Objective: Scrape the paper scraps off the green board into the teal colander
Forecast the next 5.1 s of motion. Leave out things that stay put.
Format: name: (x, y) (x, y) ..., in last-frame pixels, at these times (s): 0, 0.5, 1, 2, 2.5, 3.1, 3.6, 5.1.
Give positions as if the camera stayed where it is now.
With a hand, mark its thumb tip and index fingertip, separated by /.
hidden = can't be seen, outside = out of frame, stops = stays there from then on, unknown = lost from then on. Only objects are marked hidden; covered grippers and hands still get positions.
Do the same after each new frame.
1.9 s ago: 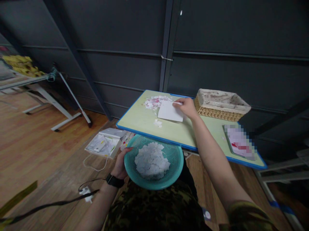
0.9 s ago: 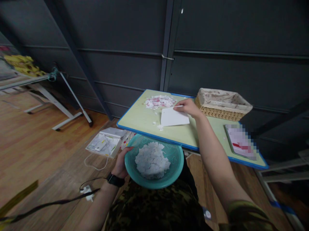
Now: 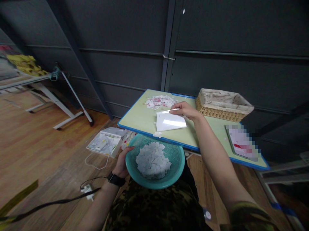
white plastic scraper: (171, 121) (172, 120) (168, 125) (165, 117) (168, 119) (167, 121) (169, 122) (169, 111)
right hand: (170, 113)/(171, 113) (172, 113)/(173, 113) (168, 117)/(167, 117) (168, 110)/(169, 111) (169, 112)/(169, 112) (167, 114)/(167, 115) (168, 115)/(168, 115) (174, 103)/(171, 103)

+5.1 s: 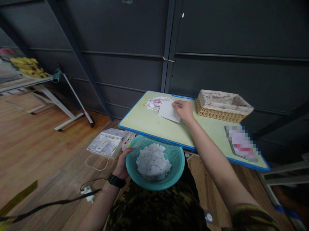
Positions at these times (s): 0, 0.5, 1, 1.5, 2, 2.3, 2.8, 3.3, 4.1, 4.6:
white plastic scraper: (169, 112) (173, 114) (174, 116) (173, 116) (172, 119) (174, 119) (174, 115) (173, 119) (170, 117) (169, 118)
right hand: (174, 104)/(171, 104) (176, 105)/(174, 106) (174, 107)/(173, 108) (174, 108)/(173, 109) (172, 110)/(171, 111) (173, 110)/(172, 111) (175, 107)/(173, 109) (173, 110)/(172, 111) (171, 108)/(170, 110) (169, 110)/(168, 111)

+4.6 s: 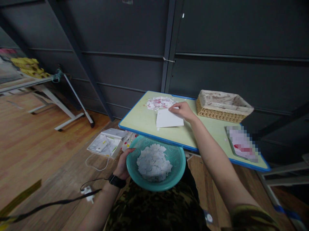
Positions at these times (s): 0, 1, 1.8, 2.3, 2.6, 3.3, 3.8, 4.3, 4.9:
white plastic scraper: (169, 118) (165, 119) (166, 120) (166, 110) (170, 112) (166, 109) (163, 110) (165, 111) (157, 111)
right hand: (170, 110)/(169, 111) (166, 112)/(166, 113) (167, 113)/(169, 114) (172, 105)/(174, 107) (175, 105)/(176, 106) (171, 104)/(171, 106) (167, 107)/(166, 108) (168, 107)/(168, 108) (161, 113)/(160, 111)

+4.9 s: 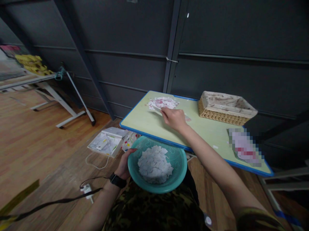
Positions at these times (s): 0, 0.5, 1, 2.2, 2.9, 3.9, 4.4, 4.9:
teal plastic colander: (157, 166) (158, 166) (160, 168) (163, 167) (165, 165) (176, 171) stops
white plastic scraper: (158, 111) (156, 118) (186, 109) (206, 136) (230, 148) (220, 153) (236, 146) (231, 142)
left hand: (137, 150)/(140, 151) (138, 151)/(140, 150) (140, 153)/(144, 150) (143, 152)/(143, 152) (146, 150)/(146, 151) (158, 153)/(161, 153) stops
right hand: (162, 113)/(161, 111) (158, 126)/(156, 124) (192, 109)/(191, 109) (214, 136)/(211, 135) (243, 153)/(241, 149) (236, 161)/(237, 155) (243, 152)/(247, 149) (237, 146)/(237, 146)

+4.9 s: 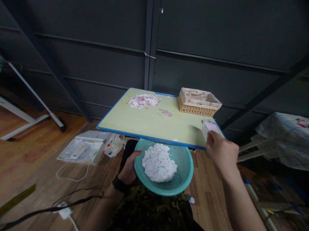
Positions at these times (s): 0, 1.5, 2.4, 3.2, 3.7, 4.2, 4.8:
teal plastic colander: (164, 167) (159, 164) (153, 162) (151, 163) (149, 163) (146, 164) (146, 165)
white plastic scraper: (206, 132) (164, 126) (159, 125) (164, 95) (169, 100) (169, 104) (141, 101)
pile of white and pink paper scraps: (144, 101) (144, 101) (144, 101) (144, 101) (144, 101) (144, 101) (133, 103)
left hand: (144, 152)/(147, 153) (139, 151)/(140, 151) (133, 150)/(134, 152) (130, 150)/(129, 153) (130, 154)/(130, 154) (127, 154)/(130, 151) (128, 162)/(132, 158)
right hand: (210, 135)/(211, 135) (167, 121)/(167, 120) (163, 118)/(162, 119) (172, 89)/(171, 91) (173, 97)/(175, 96) (173, 102)/(173, 100) (146, 100)/(144, 95)

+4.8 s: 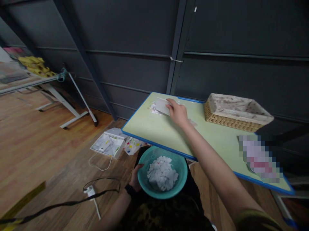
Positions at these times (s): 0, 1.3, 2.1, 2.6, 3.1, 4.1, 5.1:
white plastic scraper: (163, 107) (157, 108) (158, 108) (161, 111) (163, 110) (169, 112) (173, 111)
pile of white and pink paper scraps: (155, 108) (168, 104) (167, 104) (164, 104) (159, 107) stops
left hand: (145, 166)/(149, 162) (147, 163)/(151, 159) (149, 165)/(153, 161) (150, 165)/(155, 160) (147, 162)/(152, 157) stops
right hand: (168, 106)/(166, 101) (162, 110)/(159, 104) (163, 110)/(160, 104) (168, 109)/(165, 104) (168, 108)/(165, 103) (174, 107)/(171, 103) (177, 106)/(174, 102)

